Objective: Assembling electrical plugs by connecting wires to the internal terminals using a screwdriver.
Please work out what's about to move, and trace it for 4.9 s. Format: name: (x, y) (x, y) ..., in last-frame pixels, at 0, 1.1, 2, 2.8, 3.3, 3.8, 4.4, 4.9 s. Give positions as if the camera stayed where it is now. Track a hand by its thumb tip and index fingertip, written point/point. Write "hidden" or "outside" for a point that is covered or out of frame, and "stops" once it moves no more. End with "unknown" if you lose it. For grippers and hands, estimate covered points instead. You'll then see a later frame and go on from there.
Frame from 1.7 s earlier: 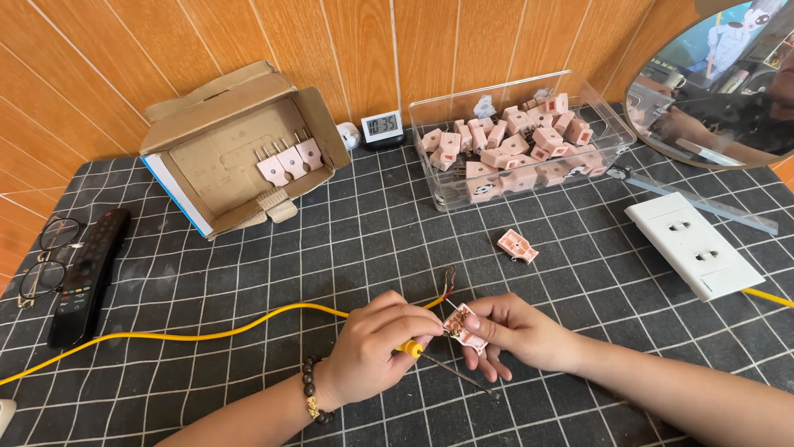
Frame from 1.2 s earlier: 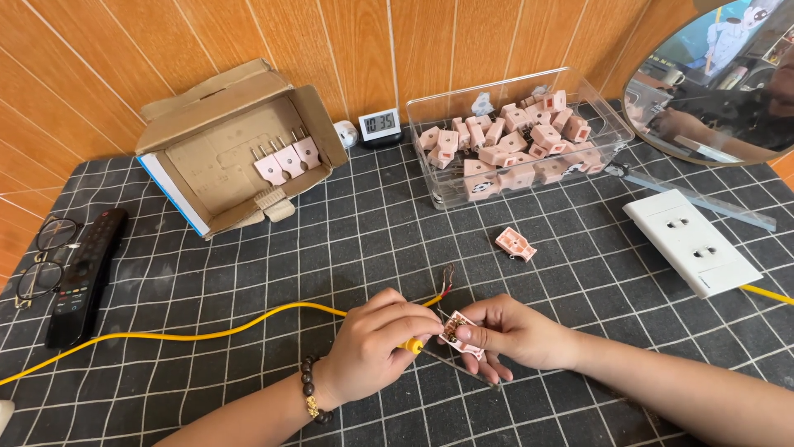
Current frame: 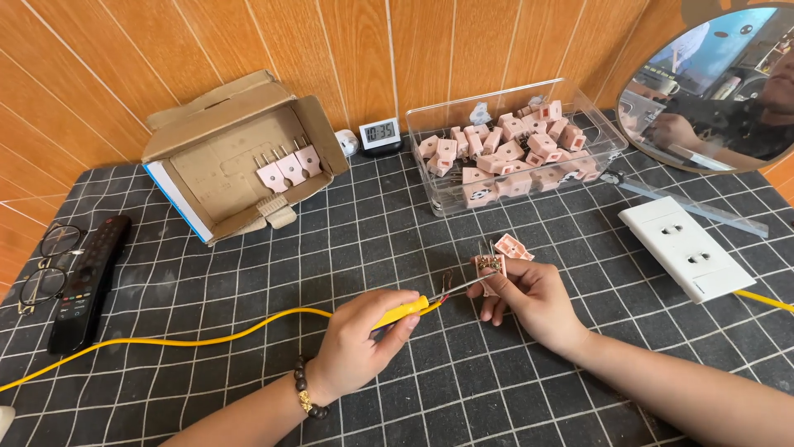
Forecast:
pink plug body with prongs: (490, 268) (489, 273) (485, 274) (486, 273) (514, 231) (499, 241) (480, 304) (468, 325)
pink plug cover half: (514, 248) (514, 248) (514, 248) (514, 248) (514, 248) (511, 244) (454, 303) (439, 326)
yellow-handled screwdriver: (412, 307) (404, 307) (413, 307) (425, 302) (428, 306) (418, 298) (404, 280) (430, 294)
left hand: (415, 320)/(417, 297) (404, 313)/(408, 295) (416, 319)/(417, 316) (406, 314)/(421, 300) (430, 330)/(431, 298) (414, 319)/(421, 307) (409, 311)/(413, 284) (454, 359)/(438, 298)
right hand: (489, 273)/(469, 270) (483, 280)/(476, 298) (479, 284)/(481, 305) (480, 281)/(483, 305) (510, 241)/(499, 248) (503, 257)/(503, 262) (478, 305)/(457, 307) (467, 326)/(444, 332)

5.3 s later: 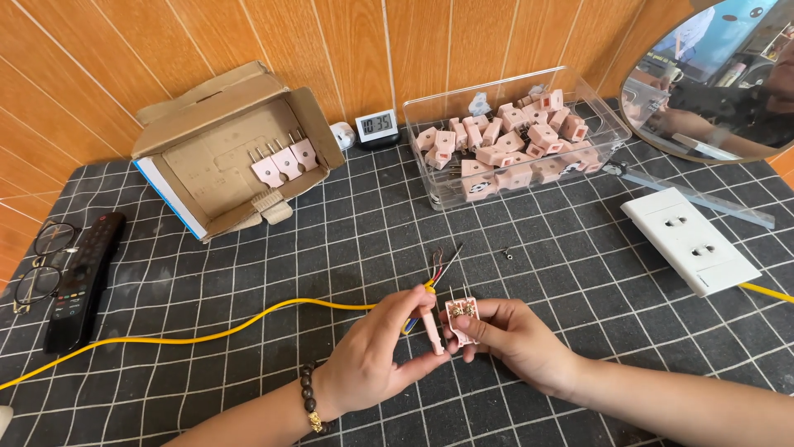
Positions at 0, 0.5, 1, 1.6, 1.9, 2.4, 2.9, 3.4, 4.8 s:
pink plug body with prongs: (463, 319) (452, 330) (448, 340) (474, 293) (485, 277) (451, 368) (477, 298) (472, 285) (433, 324)
pink plug cover half: (431, 327) (440, 333) (443, 344) (471, 295) (483, 280) (448, 371) (476, 301) (471, 288) (430, 327)
yellow-handled screwdriver: (427, 289) (427, 289) (427, 289) (427, 289) (422, 289) (410, 268) (396, 278) stops
small metal screw: (507, 255) (507, 255) (507, 255) (507, 255) hidden hidden hidden (437, 340) hidden
left hand: (446, 355)/(422, 292) (454, 358)/(445, 311) (463, 371)/(448, 323) (451, 363)/(449, 323) (427, 328)/(427, 303) (412, 312)/(419, 287) (434, 347)/(443, 340) (437, 347)/(431, 332) (431, 336)/(426, 283)
right hand: (457, 321)/(438, 328) (467, 321)/(430, 314) (465, 331)/(432, 323) (474, 308)/(460, 286) (485, 287)/(485, 294) (451, 382)/(438, 375) (475, 296)/(459, 290) (465, 306)/(457, 286) (448, 354)/(435, 321)

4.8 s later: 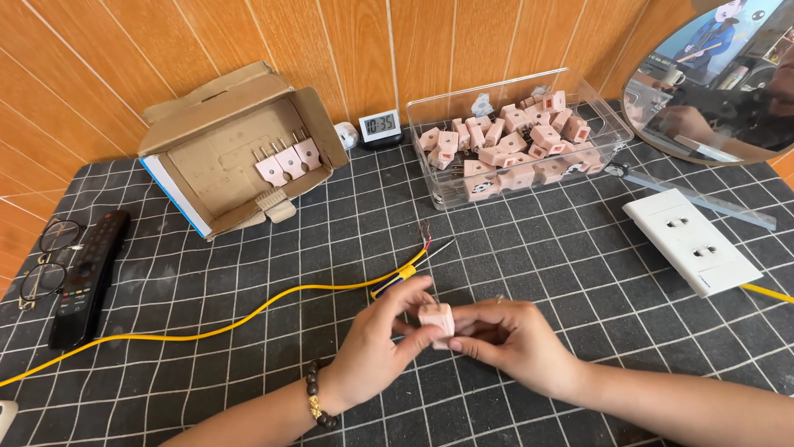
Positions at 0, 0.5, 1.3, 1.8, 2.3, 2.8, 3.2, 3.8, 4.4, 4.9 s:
pink plug body with prongs: (437, 322) (429, 314) (432, 320) (433, 325) (446, 345) (441, 335) (450, 345) (497, 250) stops
pink plug cover half: (434, 324) (428, 317) (431, 323) (432, 327) (444, 348) (440, 337) (450, 347) (497, 251) stops
yellow-handled screwdriver: (404, 273) (404, 273) (404, 273) (404, 273) (404, 273) (404, 273) (404, 273) (408, 275) (407, 299) (410, 304)
small metal screw: hidden hidden hidden hidden hidden hidden (455, 356) (497, 251) (494, 253) (490, 258)
left hand: (435, 333)/(430, 281) (428, 321)/(421, 272) (431, 328)/(428, 280) (431, 331)/(430, 285) (445, 356)/(444, 300) (441, 343)/(438, 290) (445, 365)/(449, 311) (394, 292)/(407, 268) (416, 315)/(418, 288) (416, 316)/(418, 291)
right hand: (452, 352)/(438, 319) (451, 343)/(447, 328) (466, 344)/(452, 334) (460, 352)/(452, 344) (455, 334)/(450, 340) (465, 339)/(442, 333) (458, 364)/(451, 350) (498, 261)/(493, 256) (494, 266)/(490, 259) (492, 271)/(491, 257)

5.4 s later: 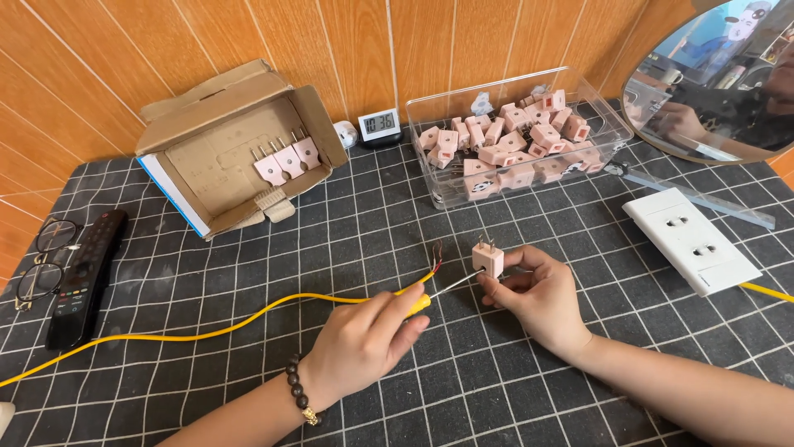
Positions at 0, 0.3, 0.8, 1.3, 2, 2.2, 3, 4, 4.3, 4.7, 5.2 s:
pink plug body with prongs: (488, 261) (486, 262) (482, 266) (480, 265) (476, 269) (475, 270) (476, 272) (494, 257) (495, 260) (489, 270) (495, 254)
yellow-handled screwdriver: (417, 303) (419, 302) (434, 296) (430, 298) (427, 309) (418, 303) (430, 301) (427, 313) (425, 323) (421, 310) (420, 312)
left hand: (422, 321)/(421, 287) (422, 316)/(420, 287) (429, 321)/(433, 299) (419, 319)/(424, 298) (429, 324)/(425, 323) (426, 322)/(419, 292) (409, 313)/(423, 299) (419, 308)/(441, 330) (420, 310)/(446, 341) (420, 323)/(416, 308) (421, 320)/(414, 306)
right hand: (483, 279)/(492, 270) (479, 279)/(491, 277) (477, 283)/(492, 281) (476, 281)/(491, 281) (472, 287)/(485, 286) (472, 287)/(484, 286) (472, 289)/(482, 287) (486, 276)/(497, 268) (486, 283)/(503, 274) (485, 289)/(492, 285) (486, 278)/(493, 257)

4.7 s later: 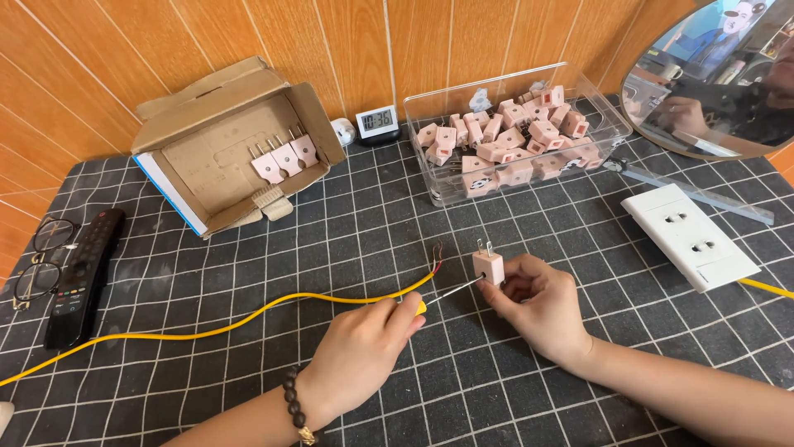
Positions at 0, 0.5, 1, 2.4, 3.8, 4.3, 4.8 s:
pink plug body with prongs: (489, 267) (499, 252) (464, 338) (254, 167) stops
pink plug cover half: (486, 269) (496, 253) (464, 338) (254, 167) stops
small metal screw: (483, 276) (488, 255) hidden hidden hidden hidden hidden
left hand: (419, 320)/(415, 305) (420, 317)/(414, 303) (448, 347)/(448, 330) (223, 106)/(227, 69) (284, 124)/(286, 104) (253, 197)/(265, 176) (281, 205)/(280, 173)
right hand: (484, 286)/(492, 281) (486, 274)/(492, 254) (457, 352)/(453, 326) (460, 336)/(452, 326) (460, 334)/(454, 332) stops

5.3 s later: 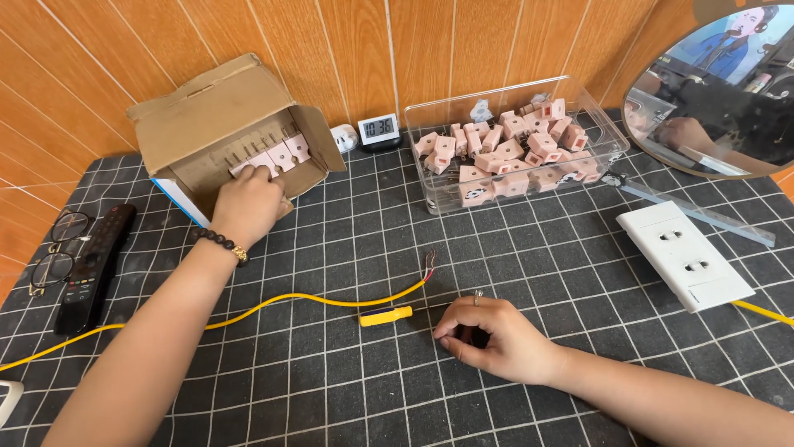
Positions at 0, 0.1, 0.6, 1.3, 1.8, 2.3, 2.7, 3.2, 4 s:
yellow-handled screwdriver: (395, 314) (395, 314) (395, 314) (395, 314) (395, 314) (395, 314) (403, 315) (398, 322) (408, 305)
closed pink two-pin plug: (444, 148) (444, 148) (444, 148) (454, 144) (460, 138) (468, 295) (478, 273) (482, 258) (499, 251)
left hand: (283, 203)/(272, 200) (284, 201)/(270, 199) (259, 207)/(268, 209) (432, 152)/(441, 172) (447, 140)/(457, 113) (446, 325)/(450, 272) (420, 327)/(419, 295) (406, 309)/(406, 266) (401, 312)/(406, 303)
right hand: (443, 343)/(436, 340) (443, 342)/(436, 340) (443, 341)/(436, 340) (446, 344)/(439, 342) (450, 329)/(444, 324) (477, 289)/(445, 271) (493, 269)/(466, 247) (507, 253)/(480, 224) (502, 247)/(485, 246)

